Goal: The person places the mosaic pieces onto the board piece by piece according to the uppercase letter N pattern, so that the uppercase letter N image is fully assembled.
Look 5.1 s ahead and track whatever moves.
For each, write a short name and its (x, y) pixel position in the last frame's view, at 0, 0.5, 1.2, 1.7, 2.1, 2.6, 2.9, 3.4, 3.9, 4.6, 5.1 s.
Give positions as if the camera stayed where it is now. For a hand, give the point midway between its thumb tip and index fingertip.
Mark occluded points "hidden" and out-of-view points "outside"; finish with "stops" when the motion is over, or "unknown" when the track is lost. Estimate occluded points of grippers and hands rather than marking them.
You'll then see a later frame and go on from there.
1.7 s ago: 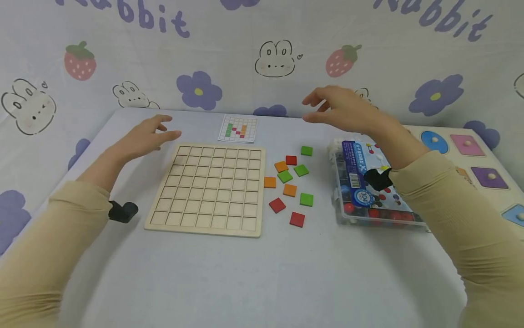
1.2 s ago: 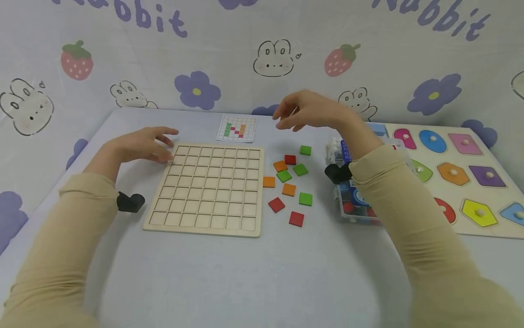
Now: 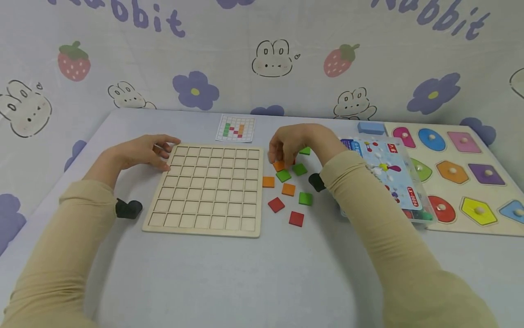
orange square tile: (279, 166) (279, 166) (273, 157) (240, 159) (229, 168) (226, 171) stops
right hand: (282, 166) (283, 166) (276, 159) (246, 158) (236, 164) (233, 167) (234, 169) (234, 168) (235, 168) (253, 157) (267, 165)

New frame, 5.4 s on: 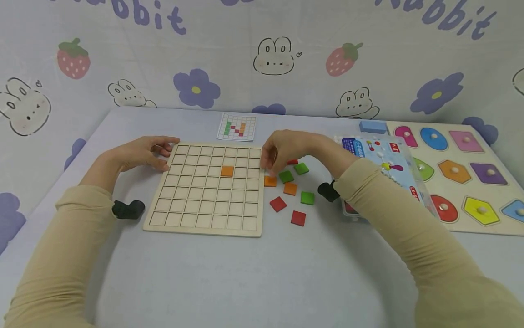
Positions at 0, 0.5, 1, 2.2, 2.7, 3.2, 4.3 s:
orange square tile: (270, 181) (269, 181) (268, 181) (243, 165) (227, 174) (225, 181) (225, 183)
right hand: (272, 172) (274, 178) (275, 180) (249, 162) (235, 170) (231, 176) (234, 178)

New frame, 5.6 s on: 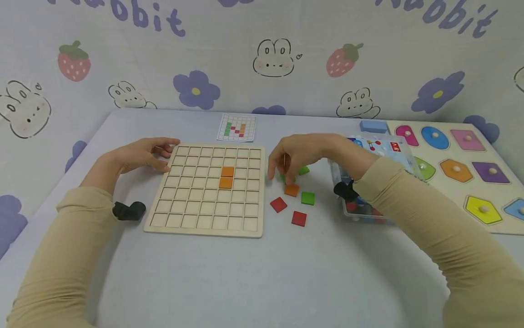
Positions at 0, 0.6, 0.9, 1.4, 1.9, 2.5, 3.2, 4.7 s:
orange square tile: (292, 190) (292, 190) (291, 190) (291, 190) (283, 189) (243, 177) (225, 188) (224, 196)
right hand: (282, 180) (290, 189) (291, 189) (293, 190) (283, 187) (245, 173) (232, 183) (232, 191)

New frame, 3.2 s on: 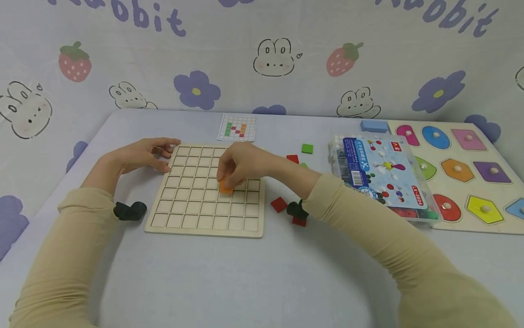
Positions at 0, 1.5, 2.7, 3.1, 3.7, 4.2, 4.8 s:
right hand: (232, 183) (233, 190) (262, 177) (276, 195) (280, 202) stops

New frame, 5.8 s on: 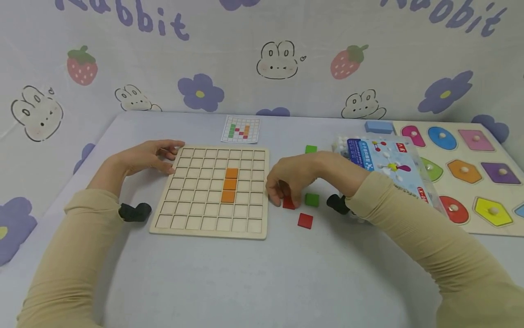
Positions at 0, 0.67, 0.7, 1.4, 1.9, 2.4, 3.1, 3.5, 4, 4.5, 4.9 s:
red square tile: (288, 202) (284, 197) (283, 196) (280, 193) (248, 182) (227, 197) (225, 209) stops
right hand: (289, 202) (286, 197) (285, 197) (282, 192) (252, 180) (234, 193) (232, 202) (233, 202) (233, 199) (252, 160) (275, 142)

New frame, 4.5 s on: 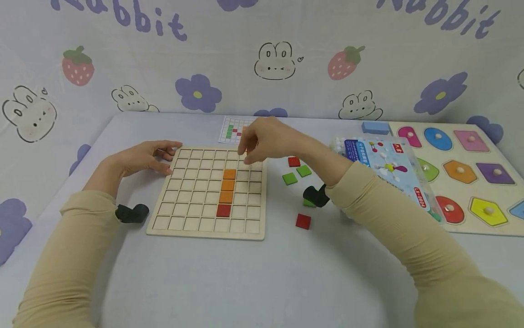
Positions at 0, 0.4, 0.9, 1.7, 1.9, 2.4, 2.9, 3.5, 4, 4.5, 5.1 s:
red square tile: (294, 161) (294, 161) (294, 161) (292, 163) (291, 163) (286, 159) (247, 159) (216, 177) (212, 194) stops
right hand: (250, 161) (273, 143) (290, 155) (293, 164) (293, 164) (289, 160) (255, 159) (225, 173) (219, 188) stops

